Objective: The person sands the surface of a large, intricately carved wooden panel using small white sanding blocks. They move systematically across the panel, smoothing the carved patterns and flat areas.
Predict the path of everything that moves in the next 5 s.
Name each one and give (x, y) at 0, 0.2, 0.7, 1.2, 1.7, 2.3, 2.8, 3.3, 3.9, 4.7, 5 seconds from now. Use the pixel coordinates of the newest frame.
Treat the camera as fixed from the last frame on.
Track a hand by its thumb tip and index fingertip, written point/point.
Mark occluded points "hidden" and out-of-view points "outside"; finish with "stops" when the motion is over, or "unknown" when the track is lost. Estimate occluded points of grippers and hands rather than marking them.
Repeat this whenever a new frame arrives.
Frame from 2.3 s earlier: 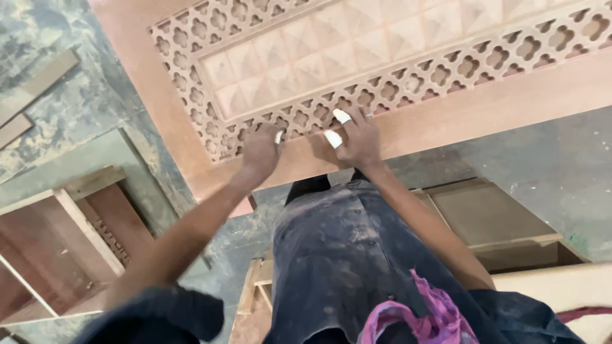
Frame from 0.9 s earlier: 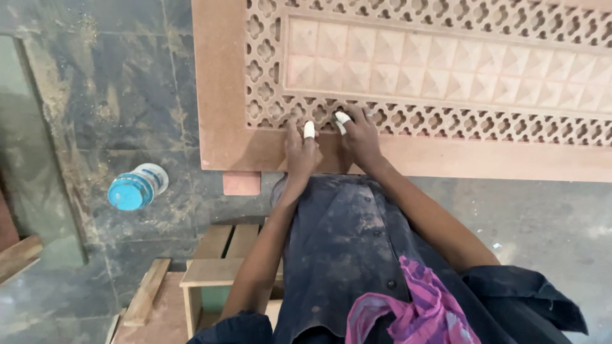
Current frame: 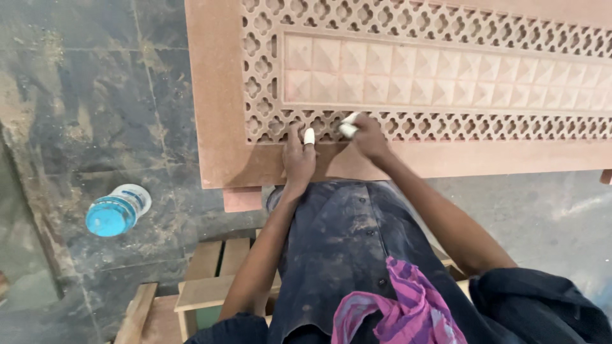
small dark piece of sandpaper: (342, 123) (368, 109) (345, 134) (360, 151) hidden hidden (342, 129) (342, 125) (343, 126) (341, 126) (337, 120)
left hand: (308, 135)/(301, 122) (319, 138)/(313, 123) (335, 129)/(343, 131) (352, 149)/(360, 142) (341, 148)/(347, 141) (333, 154)/(335, 143) (310, 140)/(297, 132) (317, 138)/(308, 131) (317, 138)/(312, 136) (318, 139)/(300, 128) (315, 136)/(300, 123)
right hand: (340, 126)/(337, 125) (376, 119)/(371, 114) (352, 139)/(353, 134) (366, 155)/(367, 147) (360, 165)/(357, 154) (352, 156)/(347, 150) (353, 143)/(341, 134) (354, 137)/(346, 128) (362, 139)/(350, 128) (353, 131)/(351, 124) (354, 126)/(341, 118)

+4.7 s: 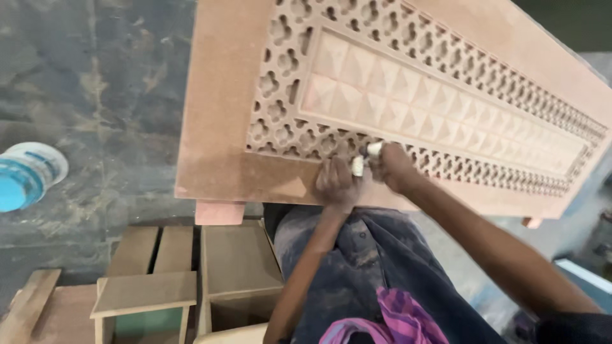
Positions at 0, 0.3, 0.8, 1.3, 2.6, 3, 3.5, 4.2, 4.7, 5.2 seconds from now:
small dark piece of sandpaper: (363, 150) (371, 145) (369, 140) (367, 136) (363, 142) hidden hidden hidden hidden hidden
left hand: (361, 160)/(342, 145) (358, 156)/(343, 140) (355, 154)/(338, 136) (352, 149)/(335, 137) (352, 142)/(331, 131) (349, 147)/(332, 132) (345, 141)/(332, 131) (346, 150)/(338, 144) (357, 155)/(354, 139) (359, 157)/(352, 146)
right hand: (376, 158)/(374, 151) (389, 155)/(377, 144) (378, 151)/(369, 138) (375, 145)/(375, 133) (363, 143)/(363, 144) (380, 149)/(367, 143) (378, 145)/(368, 137) (375, 134)/(374, 132) (380, 160)/(378, 154) (397, 172)/(394, 167)

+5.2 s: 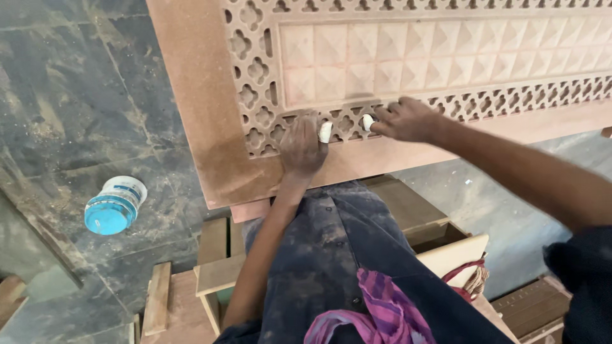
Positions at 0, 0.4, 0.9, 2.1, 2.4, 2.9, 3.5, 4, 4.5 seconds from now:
left hand: (324, 125)/(315, 114) (324, 126)/(313, 116) (326, 131)/(315, 113) (327, 125)/(315, 112) (327, 129)/(315, 115) (324, 131)/(313, 116) (322, 121)/(308, 114) (317, 121)/(306, 113) (317, 130)/(295, 113)
right hand: (383, 127)/(379, 122) (370, 120)/(372, 123) (376, 139)/(365, 126) (358, 130)/(354, 124) (364, 134)/(357, 131) (373, 127)/(358, 127) (361, 135)/(346, 129) (367, 131)/(351, 126) (336, 142)/(338, 128)

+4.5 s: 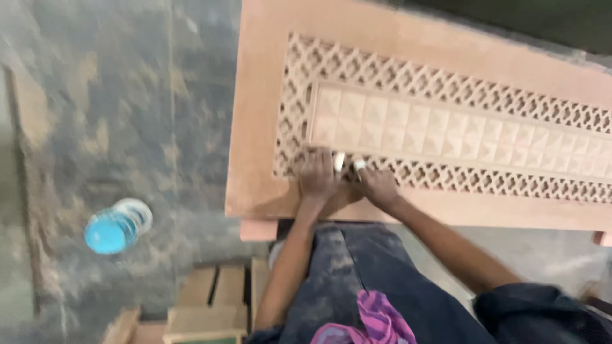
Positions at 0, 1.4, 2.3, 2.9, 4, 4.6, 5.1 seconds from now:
small dark piece of sandpaper: hidden (388, 177) (389, 188) (364, 154) hidden hidden hidden
left hand: (341, 162)/(325, 148) (381, 180)/(385, 164) (389, 191)/(389, 191) (358, 159)/(365, 154) (361, 165)/(358, 160) (349, 168)/(356, 164) (359, 166)/(366, 160)
right hand: (353, 184)/(356, 172) (389, 176)/(380, 174) (396, 192)/(395, 179) (412, 183)/(418, 176) (399, 186)/(410, 178) (393, 186)/(408, 175) (386, 186)/(405, 175)

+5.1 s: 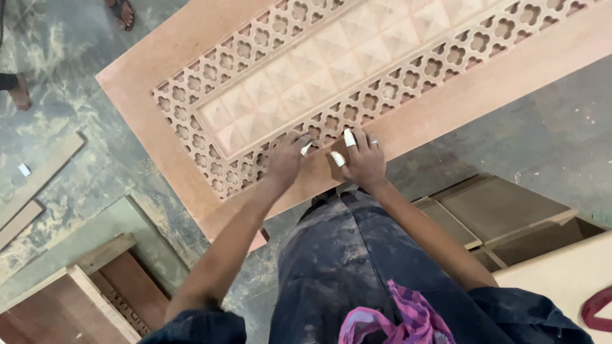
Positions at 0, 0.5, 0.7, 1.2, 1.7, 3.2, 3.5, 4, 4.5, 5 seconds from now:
left hand: (303, 150)/(307, 139) (304, 149)/(311, 136) (305, 156)/(309, 144) (299, 149)/(306, 141) (297, 148)/(303, 144) (303, 142)/(305, 139) (315, 129)/(312, 130) (307, 135)/(317, 131) (318, 152)/(328, 152) (320, 156)/(326, 151)
right hand: (334, 153)/(348, 129) (334, 156)/(346, 131) (336, 157)/(346, 130) (336, 157)/(348, 132) (337, 159)/(350, 134) (337, 159)/(353, 132) (337, 154)/(351, 128) (340, 151)/(345, 136) (328, 142)/(322, 138) (336, 142)/(326, 140)

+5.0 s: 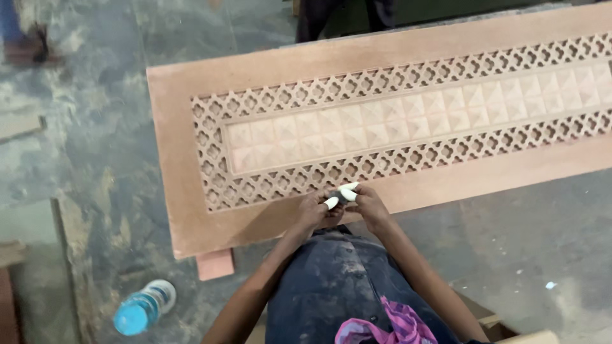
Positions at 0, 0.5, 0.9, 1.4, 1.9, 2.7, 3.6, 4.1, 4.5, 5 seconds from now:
small dark piece of sandpaper: (338, 195) (322, 188) (316, 173) hidden hidden (312, 178) (321, 187) (339, 189) (335, 189) (336, 182)
left hand: (336, 199)/(341, 197) (319, 198)/(316, 182) (287, 196)/(284, 188) (290, 195)/(286, 187) (301, 193)/(298, 195) (303, 188)/(300, 181) (313, 190)/(317, 185) (329, 190)/(331, 183) (327, 191)/(328, 181) (329, 178)/(329, 175)
right hand: (350, 193)/(342, 189) (329, 189)/(322, 187) (335, 181)/(327, 180) (346, 189)/(336, 183) (342, 192)/(336, 191) (323, 175)/(317, 179) (328, 191)/(325, 189) (343, 192)/(340, 189) (355, 184)/(353, 182) (342, 188)/(336, 176)

